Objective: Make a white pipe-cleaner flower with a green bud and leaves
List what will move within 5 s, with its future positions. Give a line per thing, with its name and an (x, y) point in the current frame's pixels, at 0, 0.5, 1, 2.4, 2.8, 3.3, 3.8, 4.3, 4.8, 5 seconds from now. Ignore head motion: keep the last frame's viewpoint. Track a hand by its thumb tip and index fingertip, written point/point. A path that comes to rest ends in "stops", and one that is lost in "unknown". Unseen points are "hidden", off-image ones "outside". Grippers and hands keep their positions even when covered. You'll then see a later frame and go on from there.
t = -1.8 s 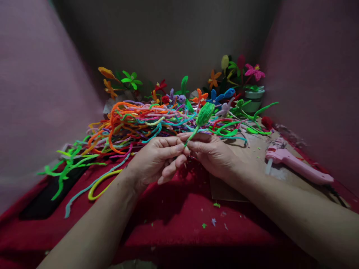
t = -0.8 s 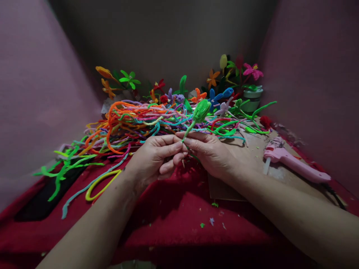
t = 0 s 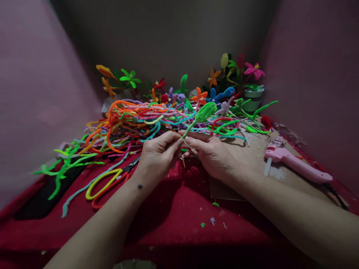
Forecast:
green pipe-cleaner bud on stem: (203, 117) (203, 115) (205, 115) (210, 116) (210, 109) (205, 112) (206, 114) (207, 112) (208, 111) (209, 115)
left hand: (184, 142)/(186, 146) (186, 142)/(182, 149) (191, 145)/(187, 145) (190, 144)/(186, 150) (186, 142)/(182, 148) (190, 146)/(191, 153) (189, 145)/(187, 152) (189, 145)/(185, 153) (192, 146)/(189, 148) (188, 144)/(187, 150)
right hand: (187, 141)/(179, 133) (186, 143)/(180, 135) (189, 139)/(185, 135) (189, 137)/(182, 136) (191, 135)/(190, 147) (189, 139)/(187, 138) (190, 138)/(187, 136) (190, 138)/(189, 136) (190, 136)/(188, 139) (189, 136)/(185, 137)

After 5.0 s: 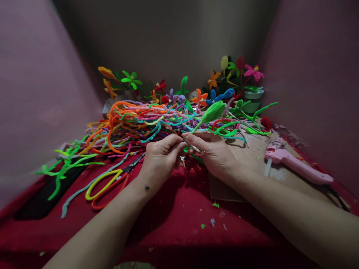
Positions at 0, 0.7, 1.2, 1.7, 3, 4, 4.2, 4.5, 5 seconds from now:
green pipe-cleaner bud on stem: (209, 116) (207, 108) (207, 114) (205, 112) (211, 113) (211, 113) (217, 115) (210, 110) (212, 109)
left hand: (188, 145)/(188, 151) (186, 146)/(188, 155) (187, 144)/(186, 150) (187, 147)/(188, 154) (191, 145)/(190, 152) (189, 142)/(191, 155) (194, 151)/(190, 149) (189, 145)/(186, 148) (186, 143)/(188, 149)
right hand: (189, 136)/(185, 138) (190, 139)/(187, 136) (189, 137)/(183, 137) (188, 139)/(183, 135) (189, 137)/(184, 138) (189, 137)/(183, 148) (191, 135)/(184, 139) (192, 133)/(179, 134) (189, 136)/(180, 131)

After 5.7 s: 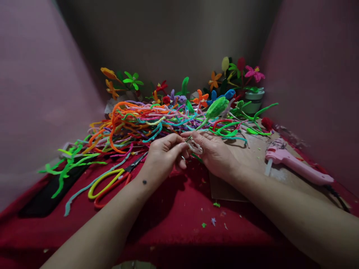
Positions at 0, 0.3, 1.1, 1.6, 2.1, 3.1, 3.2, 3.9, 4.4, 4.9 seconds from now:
green pipe-cleaner bud on stem: (214, 112) (210, 111) (220, 116) (214, 106) (218, 103) (213, 106) (211, 105) (250, 75) (245, 80) (241, 82)
green pipe-cleaner leaf: hidden hidden hidden hidden (194, 153) (194, 153) (194, 153) (194, 153) (194, 153) (180, 147)
left hand: (190, 146)/(189, 150) (189, 144)/(187, 149) (190, 144)/(188, 151) (187, 143)/(188, 150) (184, 141)/(188, 151) (190, 145)/(184, 149) (189, 144)/(185, 150) (182, 141)/(179, 142) (203, 156)/(203, 160) (196, 151)/(196, 158)
right hand: (192, 133)/(184, 138) (191, 134)/(182, 134) (191, 132)/(180, 137) (191, 132)/(180, 132) (190, 136)/(184, 132) (188, 133)/(188, 139) (188, 132)/(188, 139) (215, 110)/(212, 112) (211, 114)/(207, 117) (207, 116)/(204, 119)

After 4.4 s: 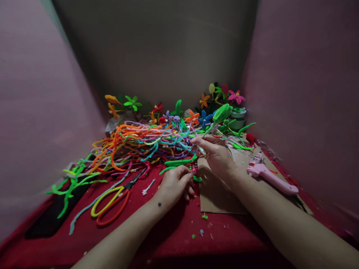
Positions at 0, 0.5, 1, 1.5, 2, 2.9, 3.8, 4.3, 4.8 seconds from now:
green pipe-cleaner bud on stem: (220, 117) (217, 117) (197, 132) (192, 135) (196, 136) (191, 133) stops
green pipe-cleaner leaf: (171, 168) (173, 167) (167, 145) (173, 146) (173, 143) (182, 144) stops
left hand: (194, 173)/(194, 176) (188, 169)/(188, 175) (172, 163)/(165, 146) (181, 166)/(178, 165) (180, 164)/(173, 161) (182, 165)/(180, 163) (182, 166)/(180, 168) (183, 168)/(177, 169) (181, 170)/(182, 173)
right hand: (197, 140)/(194, 143) (194, 142)/(191, 144) (181, 158)/(183, 163) (179, 162)/(181, 166) (180, 160)/(183, 167) (183, 162)/(184, 173) (184, 165)/(184, 178) (184, 165)/(187, 177) unknown

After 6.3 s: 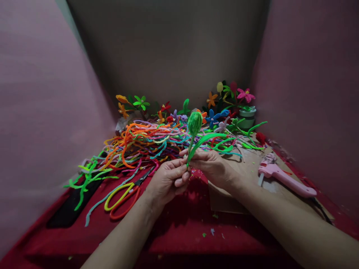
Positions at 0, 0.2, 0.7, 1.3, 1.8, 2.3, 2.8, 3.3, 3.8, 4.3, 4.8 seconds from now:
green pipe-cleaner bud on stem: (194, 126) (198, 125) (199, 123) (206, 126) (205, 125) (208, 127) (207, 128) (207, 127) (198, 125) (197, 124) (201, 125)
green pipe-cleaner leaf: (202, 140) (204, 139) (199, 139) (205, 139) (195, 135) (195, 137) (195, 138) (205, 141) (203, 136) stops
left hand: (190, 166)/(194, 164) (190, 162)/(190, 164) (188, 163)/(187, 171) (190, 166)/(190, 167) (186, 164)/(185, 168) (190, 166)/(190, 171) (187, 164)/(185, 172) (191, 168)/(191, 168) (188, 163)/(188, 169) (189, 168)/(189, 173) (189, 165)/(190, 169)

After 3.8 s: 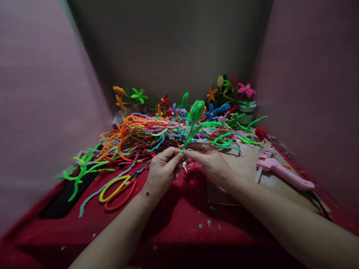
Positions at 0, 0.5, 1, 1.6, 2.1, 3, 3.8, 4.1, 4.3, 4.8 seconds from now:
green pipe-cleaner bud on stem: (196, 115) (195, 113) (199, 115) (205, 122) (200, 115) (196, 116) (203, 117) (203, 118) (199, 116) (204, 119)
green pipe-cleaner leaf: (201, 127) (200, 126) (198, 128) (193, 128) (190, 134) (195, 130) (204, 131) (202, 131) (198, 127) (196, 126)

